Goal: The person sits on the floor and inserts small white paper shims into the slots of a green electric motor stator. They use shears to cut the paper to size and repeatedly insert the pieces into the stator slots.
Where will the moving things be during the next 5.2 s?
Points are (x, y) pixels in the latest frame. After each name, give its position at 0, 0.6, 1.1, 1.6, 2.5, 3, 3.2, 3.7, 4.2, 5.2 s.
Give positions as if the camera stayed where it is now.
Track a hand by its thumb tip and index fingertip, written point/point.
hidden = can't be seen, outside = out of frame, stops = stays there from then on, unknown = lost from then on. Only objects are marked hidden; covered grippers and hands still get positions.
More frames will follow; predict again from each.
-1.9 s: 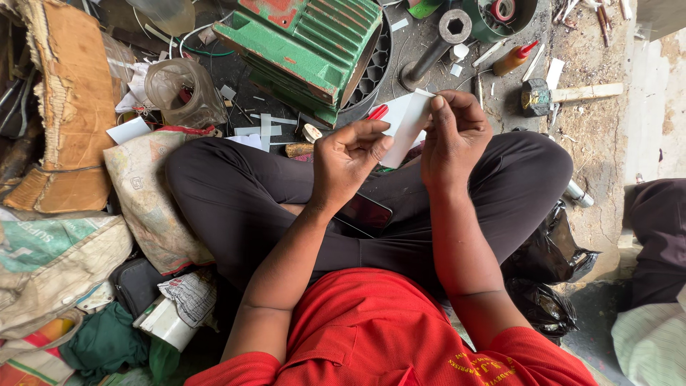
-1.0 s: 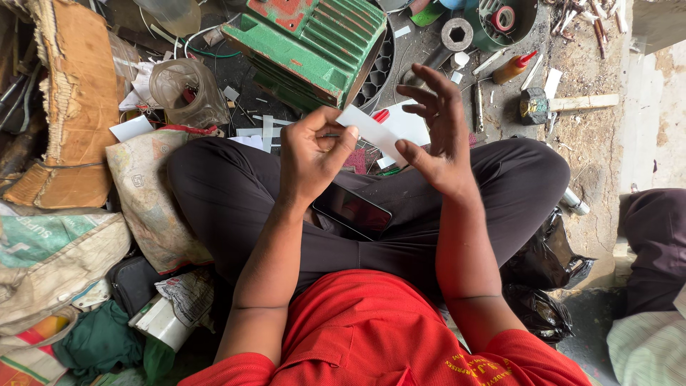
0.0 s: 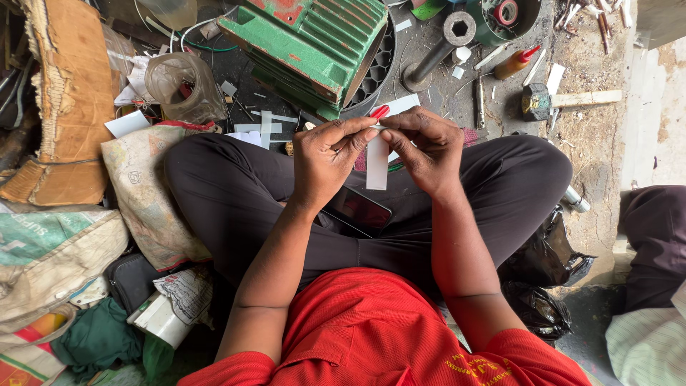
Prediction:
white paper strip: (377, 159) (384, 157) (384, 160) (387, 160) (396, 133) (398, 142) (395, 134) (386, 142) (385, 134) (355, 135)
left hand: (374, 133)/(372, 119) (379, 134)/(376, 121) (378, 134)/(377, 125) (378, 133)/(377, 126) (393, 121)/(390, 112) (384, 127)/(382, 121) (386, 124)/(385, 114) (378, 134)/(374, 125) (362, 142)/(361, 131) (340, 133)/(342, 125)
right hand: (383, 135)/(385, 123) (387, 129)/(391, 126) (391, 132)/(392, 130) (391, 131)/(394, 128) (400, 120)/(406, 116) (411, 127)/(414, 119) (392, 125)/(397, 118) (386, 134)/(389, 126) (377, 133)/(377, 126) (358, 150)/(359, 123)

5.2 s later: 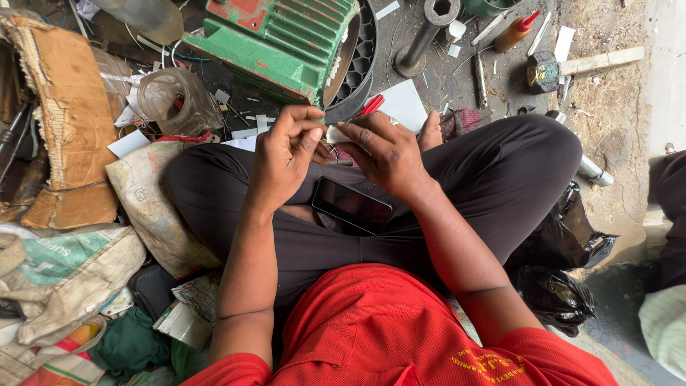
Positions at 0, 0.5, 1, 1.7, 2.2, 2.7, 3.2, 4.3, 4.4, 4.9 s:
white paper strip: (339, 134) (351, 122) (338, 83) (353, 84) (349, 78) (345, 78) (345, 81) (338, 82) stops
left hand: (322, 134)/(325, 125) (334, 125)/(334, 112) (269, 11)/outside outside outside stops
right hand: (344, 149)/(340, 122) (349, 137)/(348, 110) (341, 83)/(339, 76) (342, 89)/(348, 74) (352, 89)/(357, 82) (350, 88)/(352, 82) (349, 91)/(352, 86) (340, 87)/(342, 82) (339, 86)/(341, 81) (338, 84)/(343, 76)

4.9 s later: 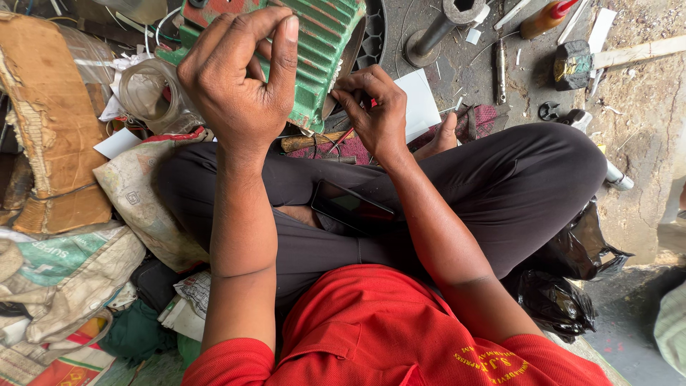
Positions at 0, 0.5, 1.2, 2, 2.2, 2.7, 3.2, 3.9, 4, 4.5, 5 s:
green motor stator housing: (300, 54) (300, 54) (300, 54) (274, 39) (273, 35) (276, 27) (308, 84) (323, 49) (325, 37) (346, 23) (275, 102)
left hand: (290, 19)/(284, 13) (294, 18)/(288, 10) (157, 64)/(144, 17) (232, 79)/(212, 60) (229, 77)/(222, 64) (227, 74)/(214, 51) (322, 146)/(282, 125) (313, 140)/(228, 132) (315, 138)/(227, 124) (314, 137)/(227, 116) (279, 125)/(210, 101)
right hand: (335, 94)/(341, 85) (337, 90)/(340, 81) (337, 93)/(339, 83) (344, 94)/(342, 71) (345, 91)/(343, 67) (345, 89)/(343, 64) (411, 78)/(393, 78) (438, 66)/(453, 4) (441, 52)/outside (455, 53)/outside (410, 91)/(421, 85)

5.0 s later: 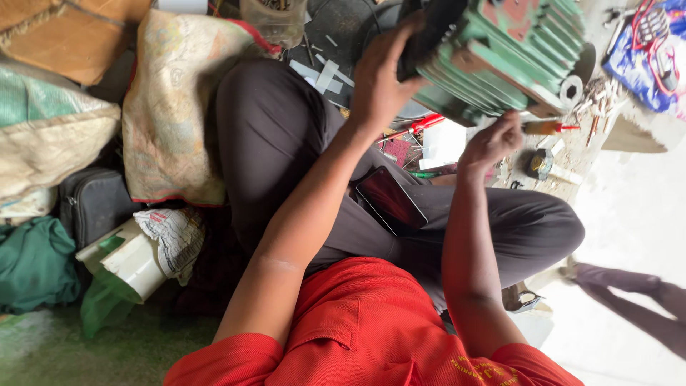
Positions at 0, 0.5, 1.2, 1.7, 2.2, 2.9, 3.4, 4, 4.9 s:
green motor stator housing: (495, 56) (467, 58) (478, 72) stops
white paper strip: (326, 76) (326, 76) (326, 76) (326, 76) (326, 76) (341, 86) (354, 93) (443, 174) (482, 197)
square white paper sheet: (444, 140) (444, 140) (434, 139) (548, 139) (517, 128) (463, 130) (469, 135) (464, 140) (464, 140)
left hand: (429, 80)/(414, 19) (406, 62)/(396, 38) (336, 36)/(325, 17) (429, 127)/(425, 119) (508, 164)/(506, 142) (324, 95)/(316, 74) (359, 78)/(357, 71) (434, 170)/(425, 153) (478, 199)/(484, 183)
right hand: (508, 112)/(505, 114) (455, 148)/(461, 127) (449, 146)/(479, 131) (551, 171)/(564, 163) (529, 165)/(540, 159) (476, 171)/(474, 155) (461, 168)/(472, 151) (435, 195)/(461, 167) (452, 253)/(458, 242)

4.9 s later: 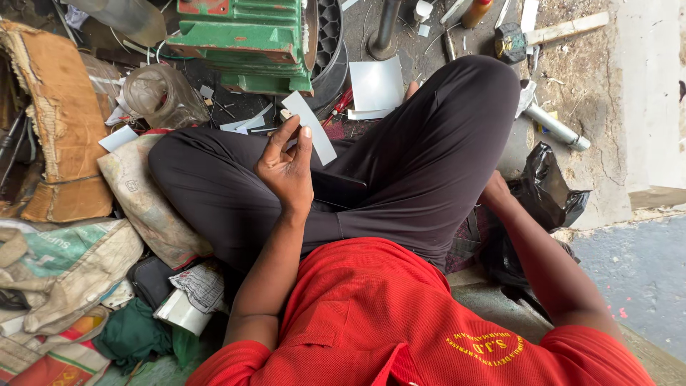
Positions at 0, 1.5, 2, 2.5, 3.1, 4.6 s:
white paper strip: (310, 128) (281, 116) (307, 161) (314, 152) (326, 155) (287, 118)
large metal shears: hidden (348, 173) (369, 127) (368, 126) (369, 139) (333, 177)
left hand: (308, 132)/(297, 118) (301, 161)/(252, 112) (301, 154)/(299, 155) (317, 175)/(307, 161) (324, 175)/(315, 154) (309, 156)/(275, 125)
right hand: (462, 188)/(466, 174) (352, 237)/(352, 192) (339, 187)/(355, 170) (334, 181)/(355, 165) (340, 188)/(353, 166) (329, 234)/(328, 173)

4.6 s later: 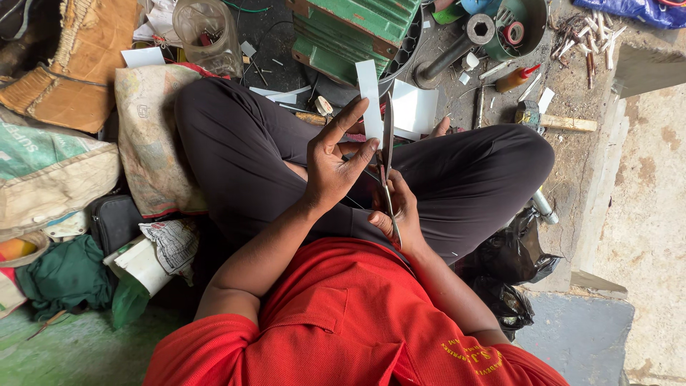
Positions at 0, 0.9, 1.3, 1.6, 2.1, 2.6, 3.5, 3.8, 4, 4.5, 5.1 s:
white paper strip: (371, 102) (375, 108) (378, 105) (378, 106) (384, 115) (384, 117) (393, 131) (394, 136) (394, 137) (389, 129) (381, 133)
large metal shears: (385, 172) (388, 172) (389, 171) (389, 173) (392, 174) (392, 172) (398, 176) (399, 175) (399, 176) (396, 178) (393, 176)
left hand: (376, 143)/(364, 102) (381, 148)/(371, 102) (383, 149)/(373, 101) (383, 149)/(373, 100) (386, 157)/(378, 107) (389, 160)/(381, 110) (394, 170)/(389, 117) (395, 174)/(391, 120) (395, 174)/(389, 120) (393, 168)/(385, 110) (382, 148)/(376, 117)
right hand: (369, 221)/(374, 168) (381, 224)/(374, 170) (380, 223)/(374, 169) (380, 225)/(376, 172) (381, 225)/(377, 174) (382, 226)/(378, 176) (391, 223)/(381, 179) (394, 220)/(384, 179) (393, 220)/(385, 178) (393, 228)/(382, 183) (385, 225)/(380, 177)

